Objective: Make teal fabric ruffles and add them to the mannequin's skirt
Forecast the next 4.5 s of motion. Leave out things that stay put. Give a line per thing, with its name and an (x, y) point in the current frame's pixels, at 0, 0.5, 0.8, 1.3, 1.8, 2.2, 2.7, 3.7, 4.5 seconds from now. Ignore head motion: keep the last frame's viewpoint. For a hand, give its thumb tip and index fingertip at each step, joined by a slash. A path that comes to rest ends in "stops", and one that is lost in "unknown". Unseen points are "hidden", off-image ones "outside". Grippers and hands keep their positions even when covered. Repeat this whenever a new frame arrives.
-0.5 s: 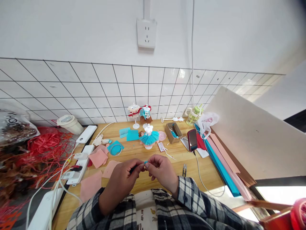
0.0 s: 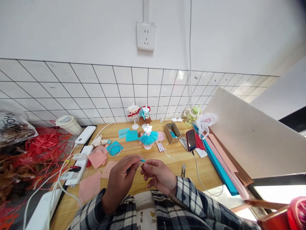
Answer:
teal pleated fabric ruffle: (142, 162) (147, 178) (147, 180) (141, 173) (143, 167) (144, 170) (143, 169) (144, 174) (142, 181)
left hand: (138, 163)/(141, 162) (139, 176)/(148, 177) (142, 178)/(146, 184) (143, 170)/(143, 178) (145, 167)/(145, 170) (145, 168)/(144, 177) (144, 170)/(145, 171) (141, 167)/(141, 172) (140, 164)/(141, 171)
right hand: (145, 166)/(143, 167) (146, 177)/(147, 176) (147, 176)/(145, 178) (148, 176)/(143, 176) (145, 163)/(145, 164) (146, 170)/(144, 170) (152, 169)/(146, 165) (146, 172)/(145, 169) (147, 175)/(147, 171)

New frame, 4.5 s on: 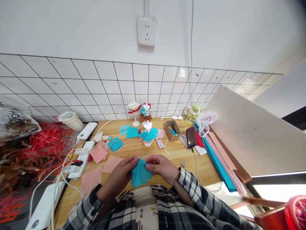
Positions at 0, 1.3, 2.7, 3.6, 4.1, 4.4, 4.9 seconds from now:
teal pleated fabric ruffle: (141, 174) (140, 162) (145, 173) (142, 161) (142, 161) (142, 162) (140, 165)
left hand: (139, 158)/(140, 165) (139, 157)/(137, 156) (139, 158)/(142, 163) (140, 165)/(144, 157) (148, 171)/(147, 166) (138, 159)/(144, 158) (138, 159)/(140, 157)
right hand: (145, 168)/(145, 165) (148, 158)/(149, 159) (148, 163)/(147, 161) (148, 158)/(150, 159) (152, 156)/(152, 159) (148, 158)/(150, 158) (147, 159)/(148, 160)

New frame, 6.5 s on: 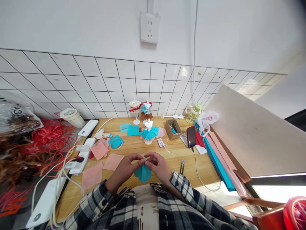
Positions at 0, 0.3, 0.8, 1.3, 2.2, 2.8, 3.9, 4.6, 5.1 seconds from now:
teal pleated fabric ruffle: (143, 172) (143, 167) (142, 167) (141, 167) (139, 157) stops
left hand: (145, 160)/(144, 163) (139, 155)/(139, 158) (143, 160)/(143, 157) (141, 160)/(141, 155) (161, 148)/(166, 143) (160, 146)/(164, 143) (167, 151)/(168, 157) (155, 167)/(157, 172) (153, 166)/(156, 171)
right hand: (145, 164)/(145, 158) (149, 161)/(147, 157) (149, 164)/(148, 160) (152, 164)/(153, 158) (164, 144)/(165, 145) (163, 142)/(161, 143) (174, 161)/(166, 152) (162, 174)/(154, 166) (161, 177)/(154, 166)

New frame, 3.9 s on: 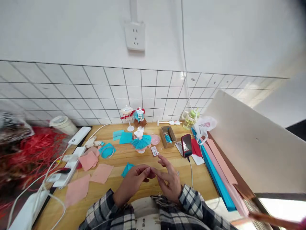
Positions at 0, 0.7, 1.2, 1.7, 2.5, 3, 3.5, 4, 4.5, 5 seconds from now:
left hand: (153, 168)/(155, 174) (135, 189)/(139, 193) (134, 187)/(138, 192) (137, 188)/(141, 193) (134, 182)/(139, 187) (134, 187)/(139, 188) (135, 187)/(139, 190) (137, 185)/(139, 183) (134, 185)/(138, 186) (135, 186)/(139, 192)
right hand: (162, 178)/(152, 169) (145, 195)/(134, 188) (144, 199)/(135, 187) (146, 198)/(137, 187) (138, 205)/(136, 180) (141, 186)/(140, 183) (140, 185)/(139, 184) (147, 175)/(146, 176) (139, 185)/(134, 184) (138, 187)/(133, 186)

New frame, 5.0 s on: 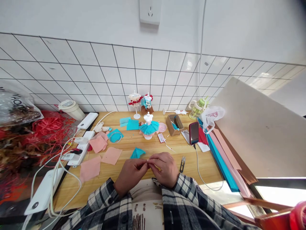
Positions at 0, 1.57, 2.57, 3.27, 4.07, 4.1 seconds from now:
left hand: (148, 164)/(151, 170) (148, 166)/(152, 168) (148, 164)/(152, 166) (150, 170)/(154, 168) (141, 149)/(137, 150) (141, 149)/(138, 150)
right hand: (151, 164)/(146, 164) (179, 124)/(177, 122) (150, 161)/(148, 160) (151, 161)/(150, 162) (164, 158)/(160, 157) (164, 158)/(160, 157)

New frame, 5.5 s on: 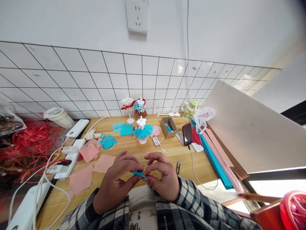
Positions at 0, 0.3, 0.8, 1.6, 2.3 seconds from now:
teal pleated fabric ruffle: (138, 173) (136, 171) (138, 169) (148, 180) (144, 176)
left hand: (140, 174)/(143, 171) (135, 175)/(144, 177) (134, 179)/(140, 182) (141, 172)/(137, 153) (142, 170)/(142, 157)
right hand: (144, 177)/(144, 177) (141, 179)/(142, 178) (139, 185)/(143, 169) (147, 172)/(146, 166) (149, 169)/(147, 157)

